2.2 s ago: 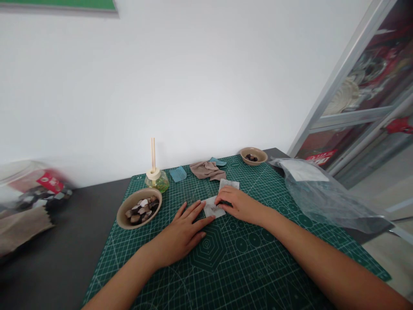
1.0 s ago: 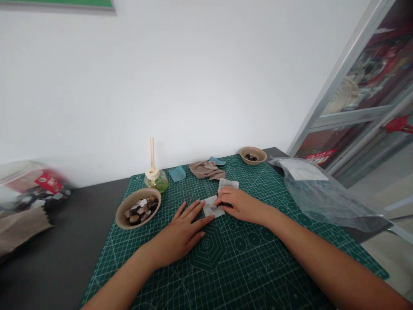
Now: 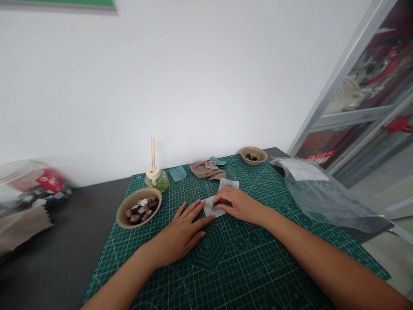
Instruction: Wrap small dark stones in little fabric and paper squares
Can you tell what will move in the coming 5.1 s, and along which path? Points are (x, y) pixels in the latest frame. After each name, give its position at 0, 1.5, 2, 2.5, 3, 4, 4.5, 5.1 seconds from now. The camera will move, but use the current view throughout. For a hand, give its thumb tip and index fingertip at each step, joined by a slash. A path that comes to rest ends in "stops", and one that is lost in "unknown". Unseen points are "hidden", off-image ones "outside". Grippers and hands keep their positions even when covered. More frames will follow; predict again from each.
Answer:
right hand: (218, 206)/(214, 206) (218, 196)/(211, 197) (218, 197)/(211, 199) (216, 207)/(208, 205) (215, 205)/(206, 202) (216, 200)/(210, 198) (217, 204)/(210, 202) (218, 204)/(211, 203)

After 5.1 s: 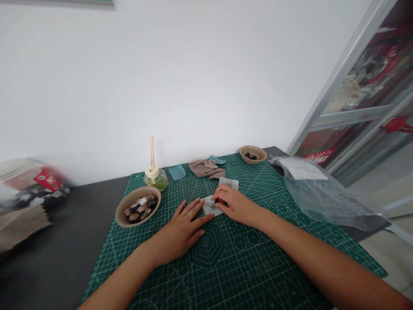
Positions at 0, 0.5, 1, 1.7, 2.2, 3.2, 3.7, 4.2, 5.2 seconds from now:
right hand: (217, 203)/(210, 202) (217, 200)/(212, 203) (210, 211)/(210, 209) (212, 207)/(214, 206) stops

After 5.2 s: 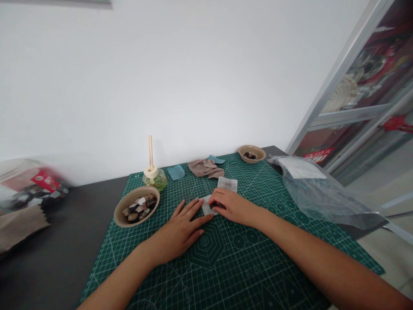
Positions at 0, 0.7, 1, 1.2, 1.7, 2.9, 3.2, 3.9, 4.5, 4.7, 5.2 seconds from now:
right hand: (213, 208)/(207, 206) (218, 203)/(212, 203) (214, 208)/(208, 207) (216, 205)/(211, 206) (216, 205)/(210, 203) (218, 205)/(213, 205) (220, 204)/(216, 204) (217, 206)/(213, 208) (217, 206)/(211, 207) (217, 207)/(212, 205) (219, 206)/(214, 208)

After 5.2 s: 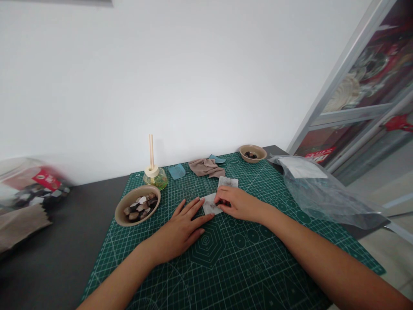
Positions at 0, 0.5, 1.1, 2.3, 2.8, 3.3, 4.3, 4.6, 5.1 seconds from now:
right hand: (219, 206)/(215, 207) (218, 206)/(214, 207) (218, 197)/(210, 197) (215, 207)/(210, 205) (218, 191)/(216, 194) (213, 203)/(209, 198) (216, 203)/(210, 201) stops

